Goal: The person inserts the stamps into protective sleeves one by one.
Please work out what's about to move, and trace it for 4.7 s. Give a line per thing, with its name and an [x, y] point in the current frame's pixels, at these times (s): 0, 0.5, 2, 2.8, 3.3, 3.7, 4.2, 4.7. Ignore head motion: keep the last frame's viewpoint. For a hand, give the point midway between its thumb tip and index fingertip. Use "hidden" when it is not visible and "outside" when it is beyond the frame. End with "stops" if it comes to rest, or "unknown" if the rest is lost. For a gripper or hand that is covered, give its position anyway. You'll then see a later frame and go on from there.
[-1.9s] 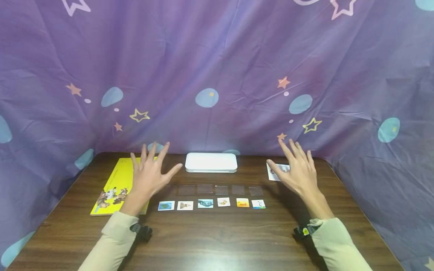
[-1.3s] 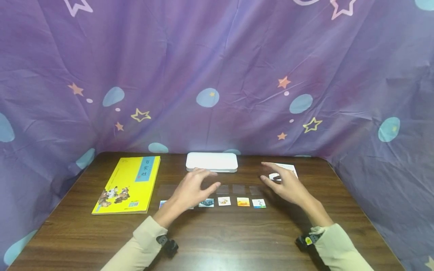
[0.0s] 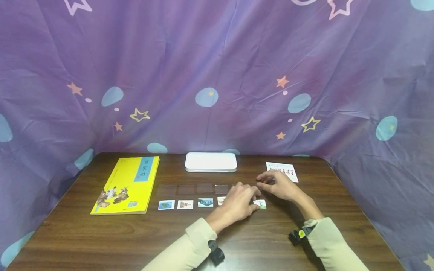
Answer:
white stamp with green and blue edge: [260, 204] [259, 203] [260, 197] [250, 183] [227, 189] [223, 199] [223, 201] [224, 203]
clear plastic stamp sleeve: [257, 190] [257, 189] [257, 188] [254, 179] [241, 194] [237, 205] stops
left hand: [264, 200] [264, 198] [262, 193] [252, 180] [232, 185] [226, 197] [227, 199] [228, 201]
right hand: [262, 182] [262, 184] [263, 178] [259, 177] [248, 191] [244, 203] stops

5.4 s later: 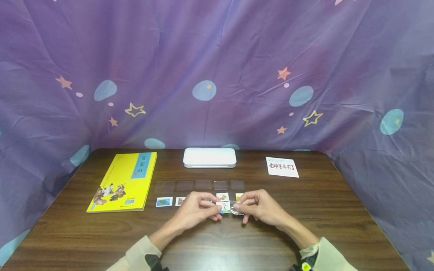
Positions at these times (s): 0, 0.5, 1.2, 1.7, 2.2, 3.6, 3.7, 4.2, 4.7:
white stamp with green and blue edge: [224, 207] [225, 210] [226, 211] [228, 211] stops
left hand: [228, 204] [228, 207] [229, 209] [230, 209] [230, 210] [230, 214] stops

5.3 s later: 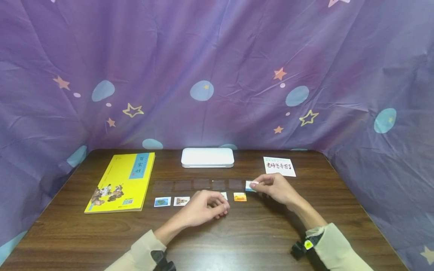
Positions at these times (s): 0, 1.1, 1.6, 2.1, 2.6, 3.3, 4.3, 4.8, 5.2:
white stamp with green and blue edge: [252, 186] [255, 197] [256, 197] [256, 197] [256, 197] [256, 197] hidden hidden hidden
yellow and orange stamp: [239, 196] [240, 197] [242, 195] [242, 191] [242, 190] [238, 183] [214, 202] stops
clear plastic stamp sleeve: [252, 186] [256, 197] [257, 197] [256, 197] [256, 197] [256, 197] hidden hidden hidden
clear plastic stamp sleeve: [235, 184] [235, 184] [235, 184] [238, 182] [239, 181] [239, 169] [228, 207] stops
left hand: [234, 206] [246, 195] [247, 193] [246, 191] [246, 190] [241, 182] [218, 198] stops
right hand: [256, 185] [260, 193] [259, 188] [245, 181] [244, 179] [244, 171] [232, 203] stops

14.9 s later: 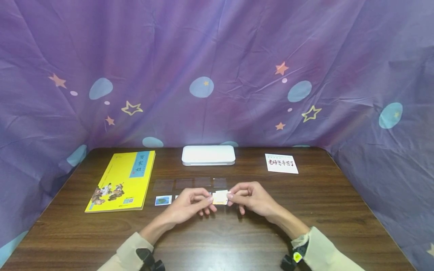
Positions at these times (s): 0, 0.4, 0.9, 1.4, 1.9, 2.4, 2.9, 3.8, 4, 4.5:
yellow and orange stamp: [219, 198] [219, 198] [220, 199] [220, 197] [221, 198] [222, 199] [223, 199] [223, 201] [223, 202] [222, 207]
clear plastic stamp sleeve: [224, 198] [224, 198] [224, 199] [224, 197] [224, 198] [224, 199] [224, 199] [224, 201] [224, 202] [224, 207]
right hand: [234, 195] [234, 195] [226, 199] stops

